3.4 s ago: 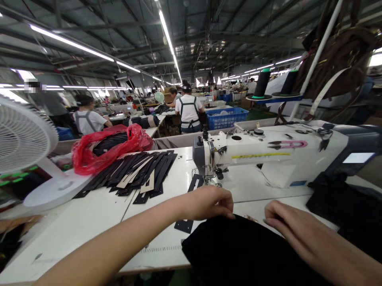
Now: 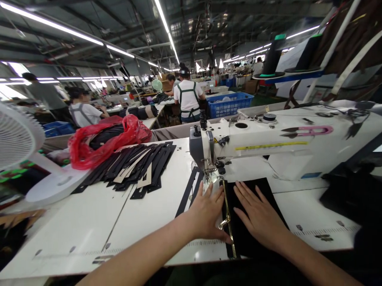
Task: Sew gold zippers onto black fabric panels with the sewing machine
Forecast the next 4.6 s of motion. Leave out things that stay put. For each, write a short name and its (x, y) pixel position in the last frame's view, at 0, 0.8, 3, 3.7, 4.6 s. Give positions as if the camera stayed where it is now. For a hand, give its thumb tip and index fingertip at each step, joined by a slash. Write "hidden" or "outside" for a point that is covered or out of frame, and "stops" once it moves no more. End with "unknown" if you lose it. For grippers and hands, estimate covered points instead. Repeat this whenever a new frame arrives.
black fabric panel with gold zipper: (254, 218) (256, 218) (235, 205) (241, 214) (241, 213)
black slotted zipper frame strip: (189, 191) (189, 191) (199, 217) (215, 218) (213, 213)
left hand: (236, 240)/(229, 191) (237, 249)/(224, 192) (199, 229)/(199, 219) (207, 206)/(213, 199) (202, 206)/(210, 197)
right hand: (237, 206)/(233, 186) (225, 230)/(225, 232) (219, 212)/(209, 195) (221, 210)/(210, 192) (215, 213)/(208, 193)

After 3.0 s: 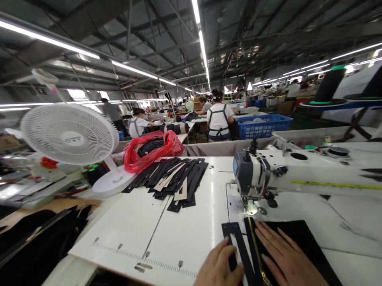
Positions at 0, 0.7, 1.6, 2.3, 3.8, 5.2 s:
black fabric panel with gold zipper: (289, 254) (300, 271) (297, 269) (296, 261) (291, 238) (294, 251)
black slotted zipper frame strip: (240, 256) (265, 263) (266, 253) (263, 254) (260, 235) (262, 245)
left hand: (239, 271)/(239, 258) (251, 244)/(256, 237) (242, 242)/(251, 233) (251, 241)/(255, 236) (252, 221)/(255, 218) (252, 218)/(252, 218)
right hand: (264, 256)/(253, 230) (268, 255)/(253, 226) (261, 256)/(250, 227) (268, 257)/(251, 229) (267, 236)/(252, 213) (263, 227)/(251, 211)

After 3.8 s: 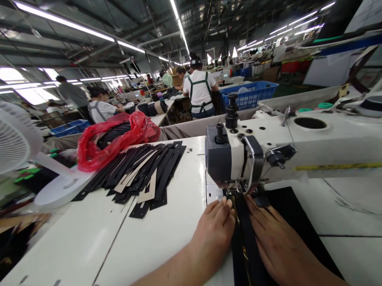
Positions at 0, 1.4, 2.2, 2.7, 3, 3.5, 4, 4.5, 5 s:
black fabric panel with gold zipper: (284, 234) (287, 250) (282, 225) (275, 207) (276, 201) (274, 202) (277, 206) (275, 211) (278, 206)
black slotted zipper frame strip: (245, 242) (247, 250) (245, 228) (241, 212) (240, 206) (239, 206) (241, 206) (238, 210) (238, 207)
left hand: (236, 218)/(239, 211) (235, 212)/(236, 210) (233, 218)/(238, 214) (230, 207)/(236, 205) (229, 207)/(234, 206) (227, 217)/(231, 215) (233, 216)/(237, 210) (233, 235)/(237, 226) (234, 223)/(235, 222)
right hand: (254, 230)/(236, 205) (249, 221)/(235, 202) (253, 234)/(234, 210) (247, 215)/(230, 196) (248, 207)/(236, 201) (245, 200)/(237, 204) (242, 188)/(242, 194) (257, 245)/(238, 233) (255, 231)/(236, 222)

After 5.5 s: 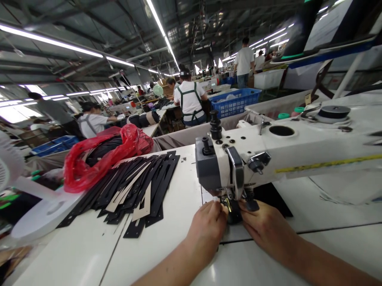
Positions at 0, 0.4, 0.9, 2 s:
right hand: (244, 214)/(236, 221) (243, 209)/(232, 214) (239, 203)/(232, 206) (239, 201)/(235, 205)

